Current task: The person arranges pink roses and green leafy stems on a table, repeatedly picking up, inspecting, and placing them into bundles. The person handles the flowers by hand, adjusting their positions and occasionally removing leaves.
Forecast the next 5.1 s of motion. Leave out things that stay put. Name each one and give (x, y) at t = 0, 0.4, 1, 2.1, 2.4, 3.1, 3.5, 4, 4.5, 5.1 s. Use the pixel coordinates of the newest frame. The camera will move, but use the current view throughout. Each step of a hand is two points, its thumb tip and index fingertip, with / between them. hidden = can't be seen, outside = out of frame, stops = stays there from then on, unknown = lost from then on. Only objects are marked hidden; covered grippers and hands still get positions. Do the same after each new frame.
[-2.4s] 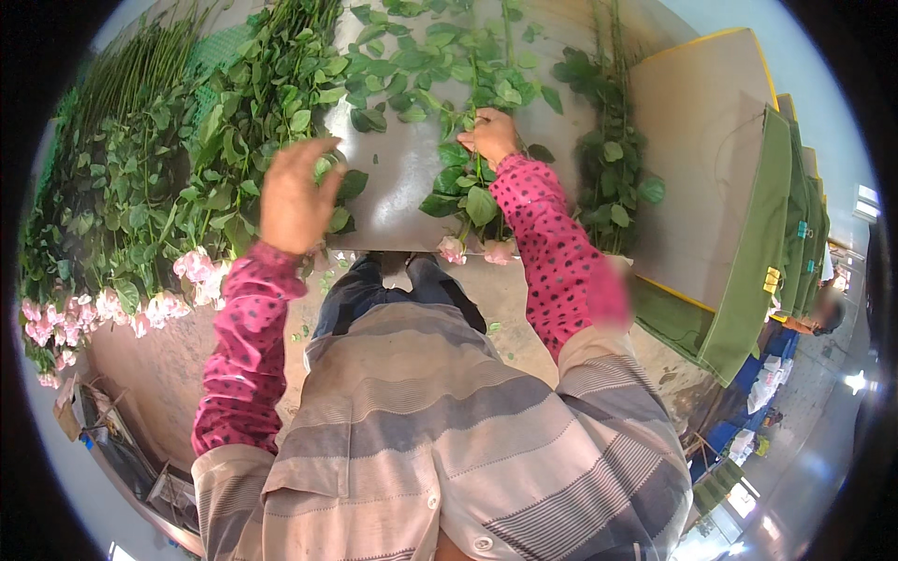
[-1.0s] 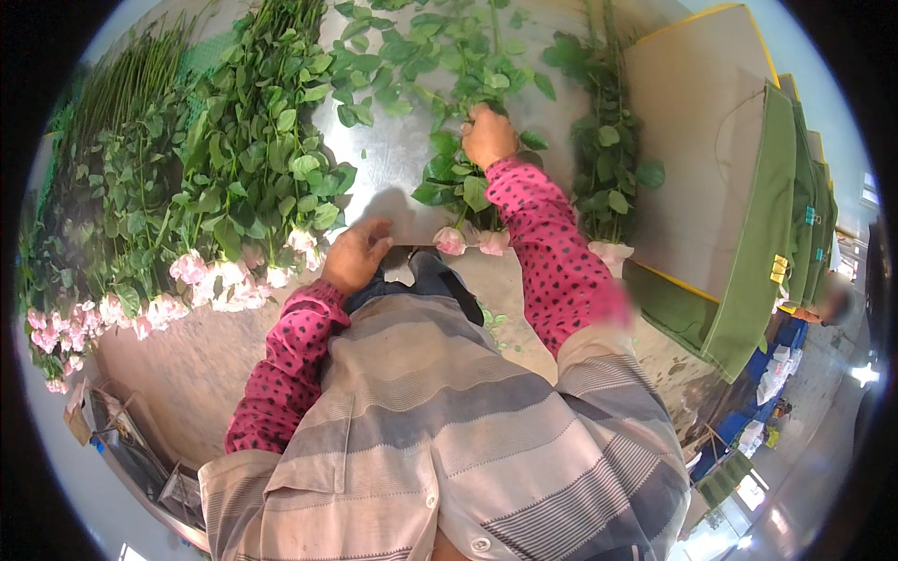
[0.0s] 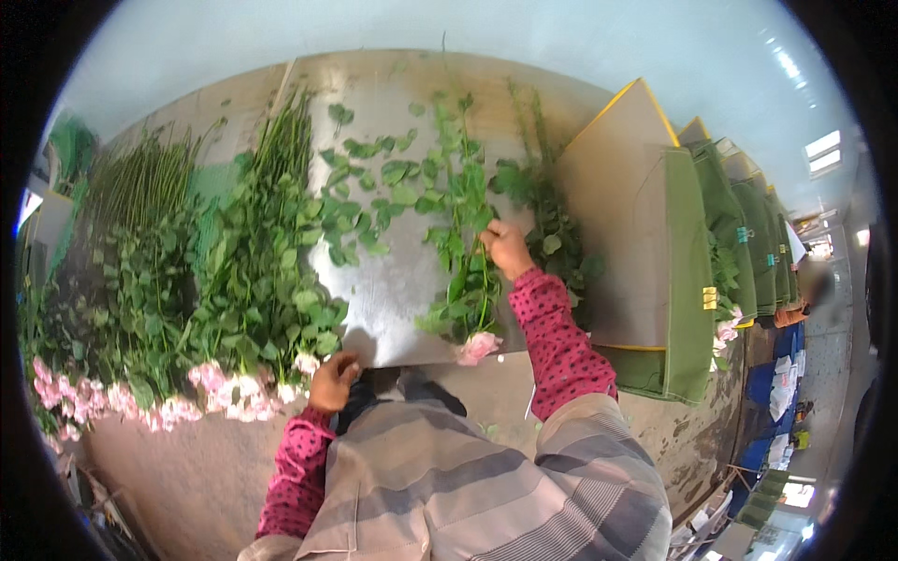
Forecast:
pink rose with leafy stem: (480, 245) (482, 254) (482, 260) (474, 263) (472, 259) (472, 253) (475, 253) (554, 250) (541, 235) (541, 235)
left hand: (354, 367)/(353, 357) (355, 370)/(354, 361) (360, 370)/(359, 360) (361, 373)/(360, 364) (358, 373)/(358, 365) (362, 372)/(361, 362) (364, 370)/(363, 361) (359, 372)/(359, 364) (319, 331)/(317, 319) (226, 285)/(216, 272)
right hand: (478, 230)/(475, 231) (485, 247)/(489, 241) (482, 242)/(480, 245) (475, 248)/(477, 243) (475, 252)/(477, 248) (475, 254)/(482, 246) (478, 250)/(481, 246) (563, 244)/(564, 239) (584, 257)/(595, 244) (277, 292)/(273, 288)

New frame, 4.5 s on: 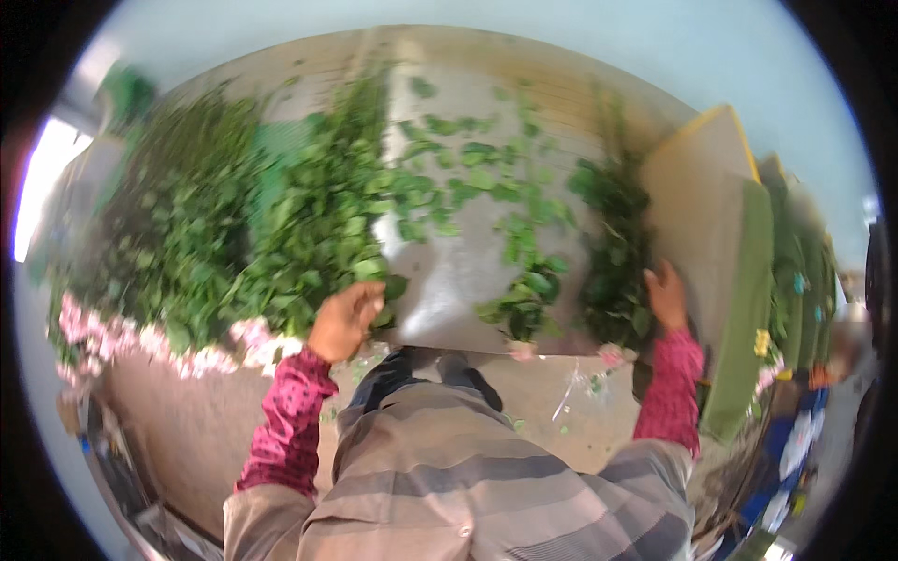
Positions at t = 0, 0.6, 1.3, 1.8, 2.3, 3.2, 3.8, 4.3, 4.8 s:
bunch of pink roses: hidden hidden hidden hidden (270, 264) (234, 240) (410, 254) (451, 265) (467, 244)
left hand: (378, 304)/(377, 291) (286, 244)/(277, 230) (278, 240)/(280, 229) (289, 265)/(275, 244) (260, 248)/(254, 238) (240, 228)/(248, 224) (407, 225)/(422, 222) (437, 244)/(443, 246) (445, 265)/(443, 255)
right hand: (647, 272)/(659, 260) (340, 259)/(336, 253) (347, 230)/(346, 226) (317, 236)/(323, 235) (371, 246)/(367, 234) (340, 246)/(354, 223) (428, 195)/(417, 201) (469, 242)/(470, 244) (473, 246)/(478, 248)

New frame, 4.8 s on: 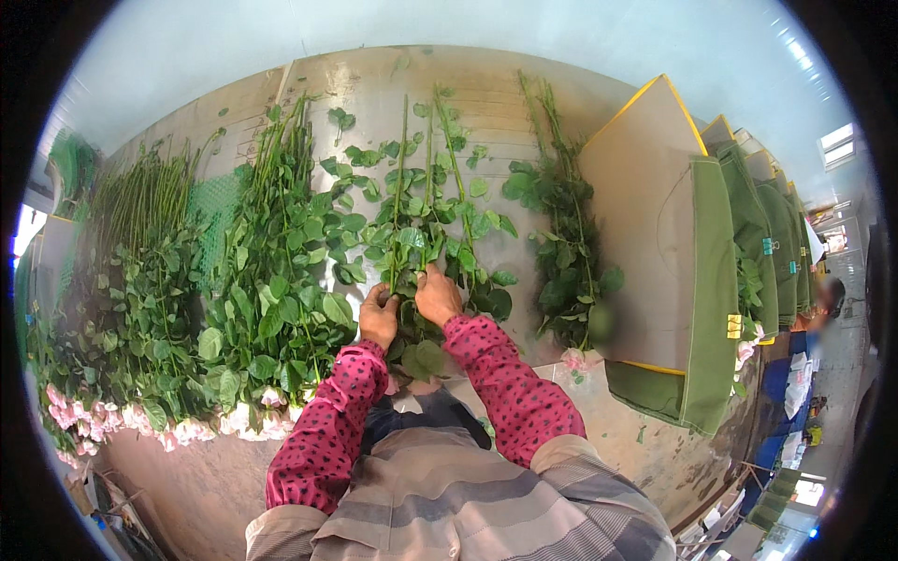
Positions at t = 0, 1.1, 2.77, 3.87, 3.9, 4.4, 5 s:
bunch of pink roses: (414, 273) (447, 285) (439, 264) (439, 264) (439, 264) (439, 264) (427, 264)
pink rose with leafy stem: hidden (298, 302) (290, 306) (423, 246) (422, 251) (428, 246) (435, 257)
pink rose with leafy stem: hidden hidden (252, 311) (193, 273) (189, 270) (362, 260) (391, 264)
left hand: (396, 298)/(392, 288) (431, 291)/(427, 280) (249, 301)/(242, 282) (188, 285)/(184, 247) (183, 286)/(180, 249) (373, 276)/(367, 256) (394, 275)/(390, 262)
right hand: (421, 275)/(427, 275) (450, 275)/(457, 273) (289, 289)/(293, 280) (420, 270)/(428, 260) (420, 272)/(427, 262) (424, 276)/(431, 266) (417, 273)/(425, 262)

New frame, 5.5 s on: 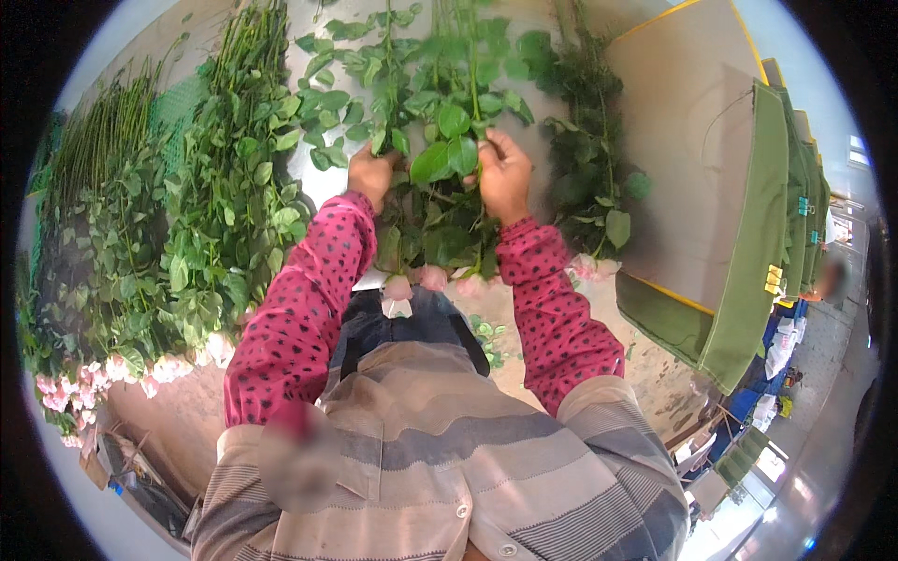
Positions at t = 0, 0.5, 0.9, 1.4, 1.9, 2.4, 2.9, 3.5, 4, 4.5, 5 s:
bunch of pink roses: (442, 168) (444, 139) (452, 136) (459, 151) (529, 184) (759, 418) (782, 294) (763, 255) hidden hidden hidden
left hand: (397, 156)/(398, 144) (411, 161)/(399, 147) (409, 169)/(397, 145) (430, 156)/(429, 146) (460, 167)/(444, 167) (481, 272)/(493, 264) (471, 287)/(460, 288) (478, 284)/(464, 277) (453, 331)/(452, 326) (239, 247)/(229, 235) (212, 228)/(217, 219)
right hand: (481, 141)/(476, 134) (465, 162)/(466, 154) (470, 161)/(464, 158) (455, 144)/(467, 148) (468, 199)/(472, 154) (706, 425)/(749, 410) (783, 302)/(795, 303) (730, 231)/(729, 229) (596, 339)/(588, 336) (380, 248)/(373, 238) (254, 202)/(256, 192)

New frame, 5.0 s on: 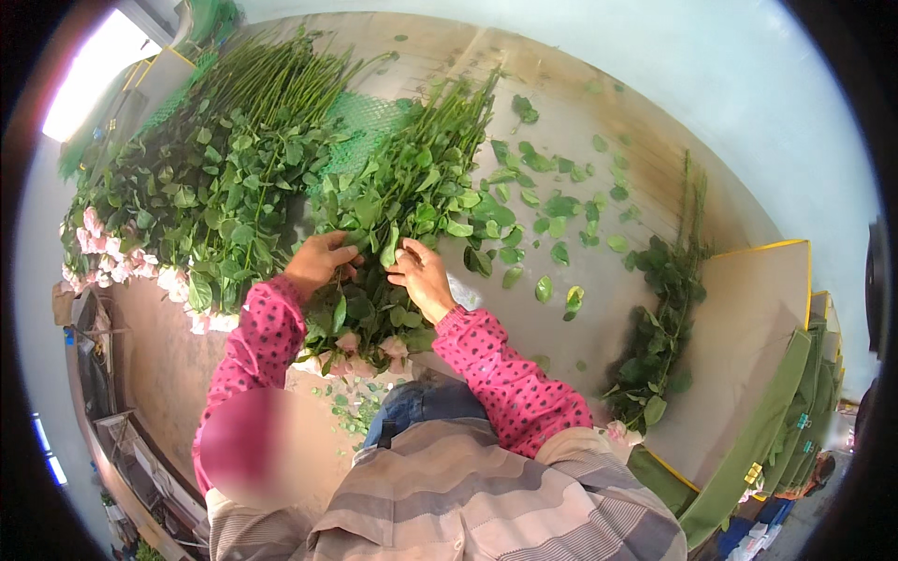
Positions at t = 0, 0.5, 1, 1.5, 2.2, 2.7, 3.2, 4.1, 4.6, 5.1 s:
pink rose with leafy stem: (403, 252) (397, 248) (413, 248) (546, 297) (787, 403) hidden hidden hidden hidden hidden
pair of pink roses: hidden hidden hidden hidden hidden hidden (401, 254) (466, 270) (475, 273) (463, 287)
left hand: (354, 249)/(358, 243) (365, 259)/(356, 240) (356, 232)/(362, 231) (348, 241)/(346, 233) (321, 222)/(317, 209) (344, 244)/(348, 242) (339, 236)/(344, 237) (324, 236)/(323, 222) (468, 324)/(472, 308) (444, 293)/(451, 288)
right hand: (399, 252)/(399, 243) (384, 238)/(388, 238) (411, 238)/(406, 230) (554, 288)/(555, 284) (799, 397)/(799, 403) (785, 443)/(789, 418) (399, 249)/(407, 252) (480, 267)/(474, 263) (482, 273)/(474, 272) (498, 263)/(492, 272)

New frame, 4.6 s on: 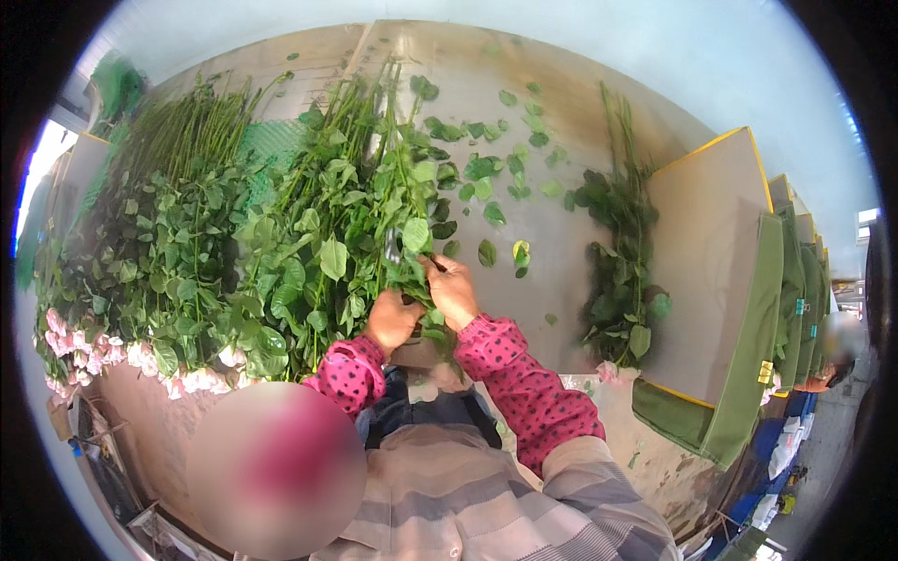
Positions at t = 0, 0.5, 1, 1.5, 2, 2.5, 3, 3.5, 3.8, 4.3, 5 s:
pair of pink roses: (414, 259) (403, 276) (399, 277) (453, 274) (461, 255) (461, 236) (723, 303) hidden hidden hidden hidden
pink rose with leafy stem: hidden hidden hidden hidden hidden hidden hidden (366, 241) (364, 248) (355, 273) (418, 265)
pink rose with leafy stem: hidden hidden hidden hidden hidden hidden hidden (389, 243) (389, 243) (383, 261) (482, 265)
left hand: (422, 311)/(422, 295) (386, 287)/(392, 281) (396, 297)/(394, 267) (447, 295)/(456, 261) (441, 294)/(437, 271) (446, 292)/(449, 269) (454, 279)/(460, 267) (362, 267)/(356, 256) (380, 281)/(364, 274) (371, 276)/(367, 264) (422, 265)/(428, 258)
right hand: (420, 258)/(414, 259) (431, 242)/(429, 253) (408, 248)/(412, 253) (473, 244)/(475, 245) (467, 276)/(479, 257) (462, 265)/(468, 260) (732, 320)/(727, 320) (792, 332)/(802, 310) (575, 388)/(568, 359) (376, 255)/(376, 248) (477, 265)/(479, 262)

